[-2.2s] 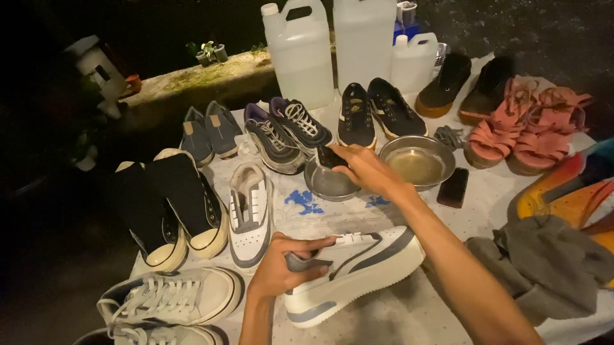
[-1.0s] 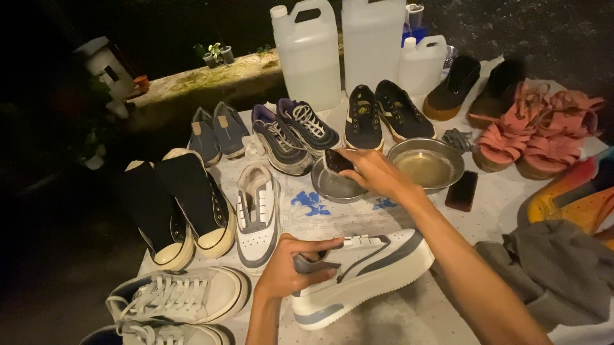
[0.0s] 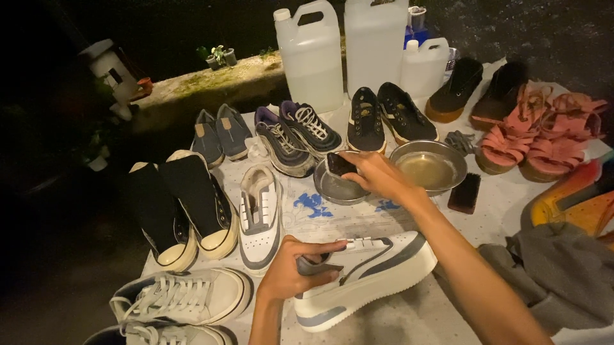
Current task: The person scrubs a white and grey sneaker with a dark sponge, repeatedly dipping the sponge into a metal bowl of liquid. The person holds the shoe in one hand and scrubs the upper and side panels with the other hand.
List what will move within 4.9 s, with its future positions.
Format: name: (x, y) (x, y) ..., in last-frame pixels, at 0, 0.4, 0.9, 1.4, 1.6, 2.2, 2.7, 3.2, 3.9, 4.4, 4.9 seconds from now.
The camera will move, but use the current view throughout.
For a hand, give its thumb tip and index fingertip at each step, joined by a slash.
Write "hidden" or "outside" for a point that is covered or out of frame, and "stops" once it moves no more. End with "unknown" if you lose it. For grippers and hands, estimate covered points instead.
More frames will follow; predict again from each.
white and grey platform sneaker: (366, 279) (365, 279) (365, 279) (365, 278) (366, 278) (365, 279) (364, 280) (363, 279) (363, 276) (362, 275) (364, 264)
dark scrubbing sponge: (340, 165) (339, 166) (340, 166) (340, 166) (340, 166) (339, 158) (337, 162) (413, 151) (416, 162) (426, 145) (434, 141)
left hand: (341, 273)/(346, 246) (342, 274)/(346, 246) (341, 274)/(346, 247) (341, 273)/(347, 246) (341, 273)/(346, 246) (340, 273)/(347, 247) (339, 274)/(346, 247) (339, 276)/(347, 246) (339, 275)/(346, 246) (338, 274)/(343, 245) (350, 268)/(356, 239)
right hand: (344, 179)/(336, 153) (343, 180)/(338, 158) (344, 180)/(338, 157) (345, 179)/(338, 157) (344, 179)/(343, 166) (344, 170)/(336, 151) (348, 172)/(340, 155) (413, 160)/(410, 145) (419, 173)/(433, 167) (426, 162)/(429, 132) (436, 156)/(440, 129)

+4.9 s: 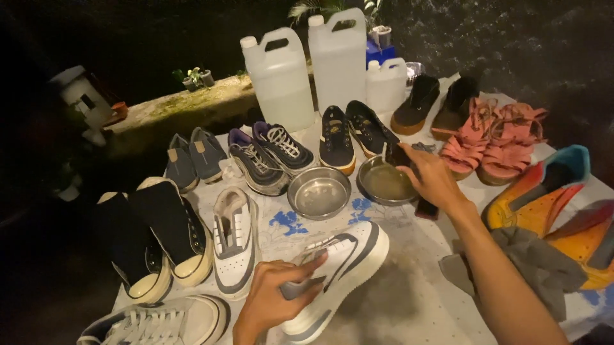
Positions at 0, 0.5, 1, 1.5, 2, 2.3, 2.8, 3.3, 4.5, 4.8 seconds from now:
white and grey platform sneaker: (334, 279) (347, 272) (347, 274) (350, 272) (351, 280) (349, 279) (350, 271) (349, 275) (345, 268) (344, 267)
left hand: (321, 284)/(325, 255) (337, 309)/(329, 245) (339, 295)/(329, 241) (345, 298)/(342, 268) (375, 326)/(352, 281) (323, 327)/(334, 286) (330, 302)/(323, 279) (342, 320)/(317, 284) (346, 306)/(288, 262) (343, 307)/(284, 260)
right hand: (399, 169)/(400, 143) (402, 167)/(400, 144) (401, 172)/(400, 149) (400, 172)/(399, 149) (400, 173)/(397, 151) (400, 172)/(398, 151) (400, 172)/(397, 151) (400, 173)/(394, 151) (414, 180)/(392, 149) (415, 184)/(389, 145)

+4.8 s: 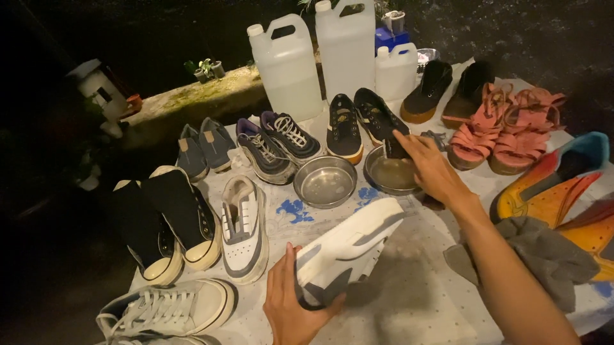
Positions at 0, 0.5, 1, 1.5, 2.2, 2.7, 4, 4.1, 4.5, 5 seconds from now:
dark scrubbing sponge: (396, 148) (395, 150) (406, 143) (408, 142) (413, 141) (410, 145) (393, 159) (392, 157) (392, 159) (389, 161)
left hand: (345, 291)/(288, 245) (342, 287)/(283, 241) (352, 308)/(288, 248) (351, 307)/(289, 249) (351, 305)/(290, 249) (348, 307)/(290, 250) (347, 311)/(293, 249) (349, 309)/(292, 249) (348, 310)/(295, 250) (337, 297)/(295, 258)
right hand: (422, 172)/(395, 132) (429, 172)/(383, 140) (409, 148)/(404, 125) (411, 143)/(418, 112) (404, 150)/(409, 126) (419, 135)/(407, 132) (384, 171)/(388, 146) (384, 168)/(387, 142) (386, 171)/(387, 146) (384, 175)/(385, 150)

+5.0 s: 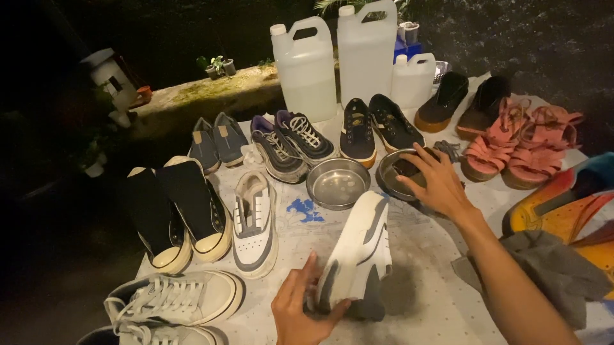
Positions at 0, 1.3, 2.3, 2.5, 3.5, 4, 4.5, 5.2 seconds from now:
white and grey platform sneaker: (356, 255) (358, 247) (354, 254) (345, 260) (341, 260) (342, 258) stops
dark scrubbing sponge: (406, 167) (403, 164) (363, 193) (347, 214) (345, 221) (351, 216) (355, 219) (351, 234)
left hand: (350, 297)/(311, 254) (358, 295)/(304, 242) (352, 291)/(302, 246) (350, 290)/(293, 247) (355, 297)/(298, 250) stops
right hand: (400, 180)/(402, 156) (395, 177)/(398, 152) (358, 216)/(352, 182) (344, 243)/(334, 207) (339, 249)/(327, 216) (342, 241)/(330, 210) (349, 248)/(336, 213) (348, 266)/(331, 234)

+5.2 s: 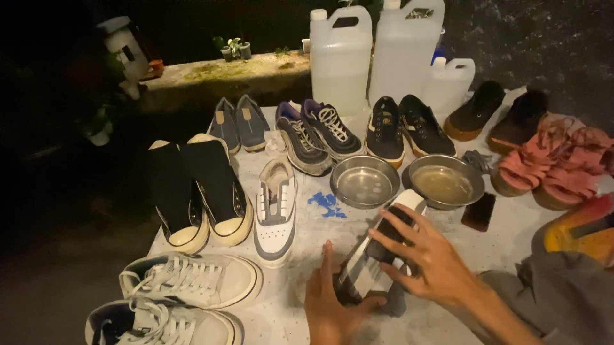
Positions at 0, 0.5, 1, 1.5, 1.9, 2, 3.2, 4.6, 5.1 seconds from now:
dark scrubbing sponge: (390, 235) (389, 237) (391, 237) (393, 230) (396, 214) (396, 218) (404, 209) (403, 211) (404, 217)
right hand: (381, 267)/(370, 232) (384, 269)/(370, 234) (382, 270)/(372, 233) (386, 260)/(374, 228) (390, 244)/(381, 208) (387, 252)/(376, 218) (397, 239)/(387, 204) (394, 237)/(387, 205) (396, 251)/(387, 216)

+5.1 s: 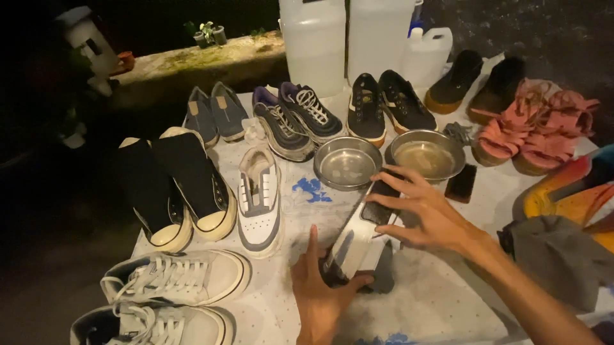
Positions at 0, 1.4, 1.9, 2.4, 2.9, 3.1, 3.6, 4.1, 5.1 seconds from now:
dark scrubbing sponge: (382, 197) (389, 177) (392, 177) (382, 175) (381, 179) (383, 188) (377, 186) stops
right hand: (377, 232)/(365, 199) (383, 214)/(368, 181) (391, 198)/(383, 164) (376, 199)/(369, 167) (374, 204)/(371, 168) (376, 211)/(378, 170) (368, 210)/(368, 175) (371, 213)/(374, 172) (371, 212)/(373, 176)

